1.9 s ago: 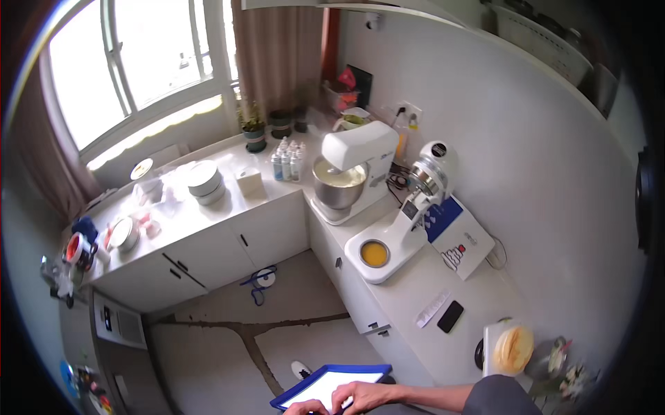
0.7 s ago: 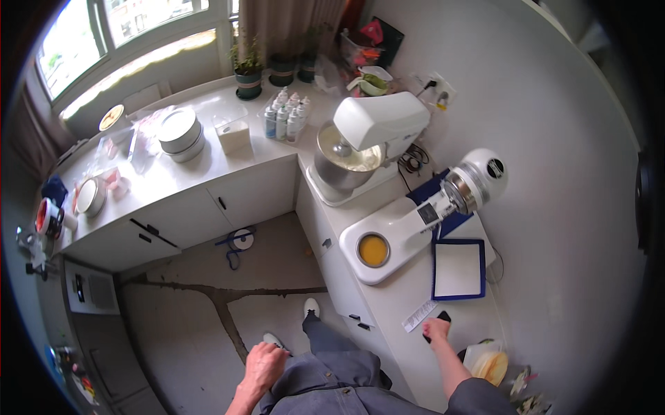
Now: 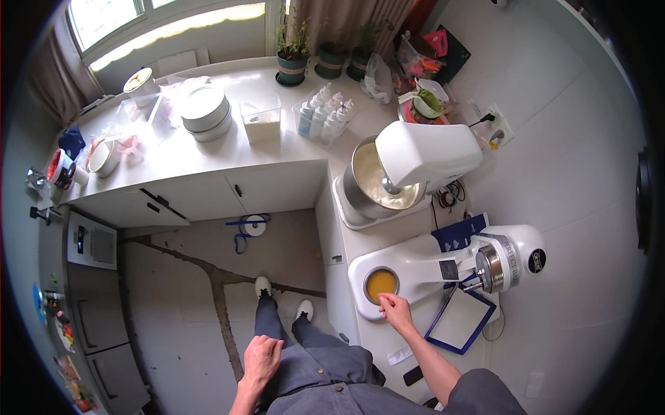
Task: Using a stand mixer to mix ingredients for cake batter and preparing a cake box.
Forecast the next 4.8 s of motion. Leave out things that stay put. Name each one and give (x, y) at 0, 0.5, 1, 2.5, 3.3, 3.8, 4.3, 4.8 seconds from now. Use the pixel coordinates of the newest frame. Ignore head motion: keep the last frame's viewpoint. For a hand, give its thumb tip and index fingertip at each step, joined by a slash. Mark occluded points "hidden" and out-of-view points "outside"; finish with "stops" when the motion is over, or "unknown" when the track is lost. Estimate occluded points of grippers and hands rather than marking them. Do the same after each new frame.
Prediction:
left hand: (282, 343)/(279, 345) (338, 179)/(335, 181) (361, 152)/(358, 157) (349, 173)/(352, 169) (360, 152)/(360, 152) (358, 152)/(359, 150) (359, 150)/(359, 152) (350, 142)/(349, 148)
right hand: (380, 297)/(377, 297) (418, 205)/(409, 211) (416, 208)/(411, 211) (422, 199)/(423, 196) (431, 199)/(427, 201) (422, 202)/(419, 210) (420, 210)/(413, 210) (344, 308)/(342, 303)

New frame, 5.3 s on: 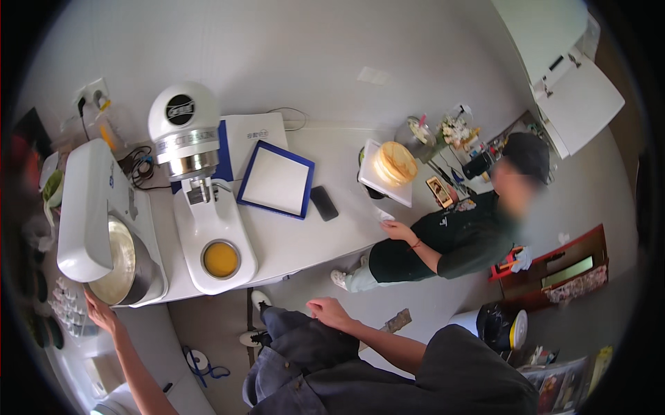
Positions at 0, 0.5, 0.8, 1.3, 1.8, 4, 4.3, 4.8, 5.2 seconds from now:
blue and white folding cake box: (241, 143) (241, 143) (241, 143) (241, 143) (241, 143) (285, 339) (311, 344) (410, 335) (438, 331)
left hand: (85, 291)/(87, 289) (100, 317)/(108, 317) (200, 370)/(211, 377) (257, 369)/(265, 377) (274, 373)/(279, 380) (350, 328)/(341, 320) (404, 327)/(399, 317) (467, 326)/(456, 332) (494, 309)/(485, 307)
right hand: (308, 306)/(307, 307) (317, 298)/(315, 299) (339, 261)/(340, 262) (352, 226)/(355, 226) (291, 158)/(294, 155) (390, 297)/(386, 300) (376, 323)/(371, 330) (493, 308)/(477, 307) (496, 312)/(493, 312)

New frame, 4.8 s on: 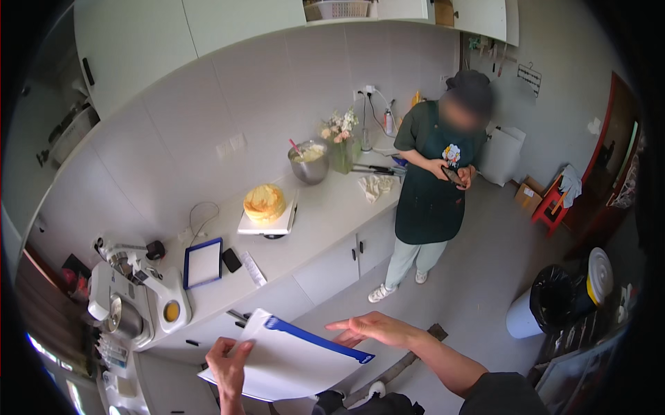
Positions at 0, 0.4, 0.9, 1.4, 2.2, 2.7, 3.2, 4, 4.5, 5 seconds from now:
blue and white folding cake box: (291, 361) (313, 357) (328, 349) (328, 357) (336, 367) (338, 358) (333, 369) (329, 364) (308, 343) (289, 342)
clear protective plastic film: hidden hidden hidden hidden hidden hidden (313, 384) (323, 372) (311, 353) (315, 348)
left hand: (248, 344)/(240, 348) (284, 326)/(283, 323) (308, 313)/(308, 308) (305, 326)/(308, 319) (313, 352)/(311, 347) (327, 373)/(332, 365) (351, 400)/(353, 395) (311, 366)/(300, 366) (295, 372)/(297, 376) (314, 369)/(319, 365)
right hand: (343, 326)/(326, 325) (353, 333)/(353, 332) (362, 335)/(360, 330) (363, 340)/(363, 333) (366, 355)/(367, 345) (359, 354)/(360, 343) (362, 355)/(364, 345) (379, 370)/(380, 365) (406, 343)/(423, 323) (325, 344)/(324, 328)

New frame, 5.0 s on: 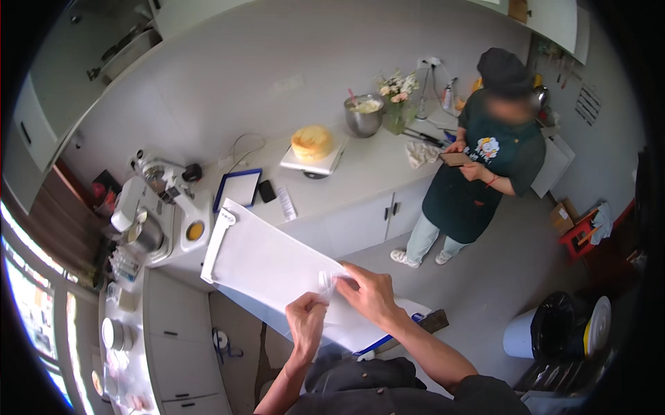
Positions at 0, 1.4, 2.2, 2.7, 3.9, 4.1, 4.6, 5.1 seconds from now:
blue and white folding cake box: (301, 280) (289, 302) (358, 289) (389, 257) (554, 332) (549, 361) (556, 386) (560, 400)
clear protective plastic film: (326, 285) (329, 293) (322, 296) (418, 263) (455, 306) (458, 310) (572, 290) (566, 328)
left hand: (319, 307)/(325, 303) (330, 325)/(335, 324) (287, 300)/(291, 307) (390, 282)/(391, 287) (427, 319)/(425, 320) (457, 318)/(452, 315) (572, 297)/(576, 289) (570, 322)/(571, 325)
right hand: (338, 281)/(341, 265) (339, 272)/(341, 263) (377, 254)/(377, 236) (439, 252)/(447, 229) (576, 346)/(577, 347) (562, 381)/(563, 384) (553, 413)/outside unknown

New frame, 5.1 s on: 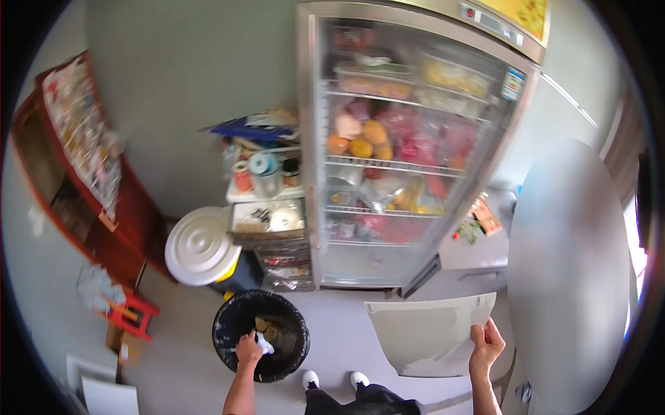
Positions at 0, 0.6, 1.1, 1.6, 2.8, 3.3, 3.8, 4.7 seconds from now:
blue and white folding cake box: (431, 335) (473, 364) (524, 391) hidden hidden hidden hidden hidden
left hand: (256, 345)/(250, 334) (417, 376)/(422, 365) (505, 389)/(501, 388) outside unknown
right hand: (475, 327)/(481, 315) (519, 385)/(524, 378) outside unknown

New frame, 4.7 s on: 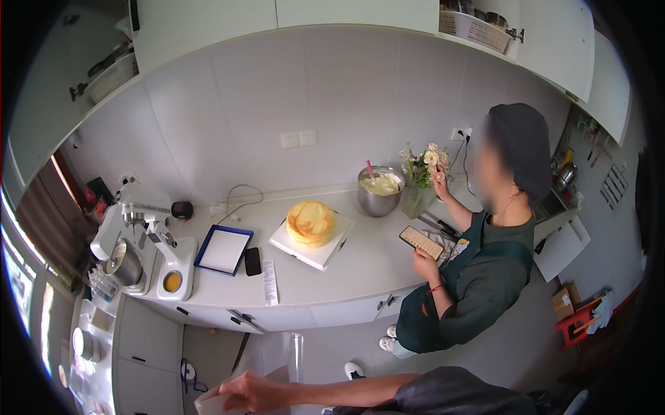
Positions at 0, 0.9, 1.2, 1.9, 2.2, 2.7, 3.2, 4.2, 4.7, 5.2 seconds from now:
blue and white folding cake box: (255, 384) (233, 403) (247, 401) (274, 378) (262, 391) (236, 381) (271, 399) outside outside (120, 373)
left hand: outside outside/(195, 413) outside outside/(241, 414) outside/(220, 412) outside (289, 400)/(270, 392) outside outside (129, 384)/(124, 381)
right hand: (228, 406)/(222, 399) (295, 383)/(305, 387) (273, 386)/(270, 375) (282, 378)/(268, 366) (301, 386)/(286, 376) (275, 377)/(270, 374) (277, 404)/(276, 398) (220, 412)/(223, 412) (177, 402)/(178, 402) (123, 374)/(126, 377)

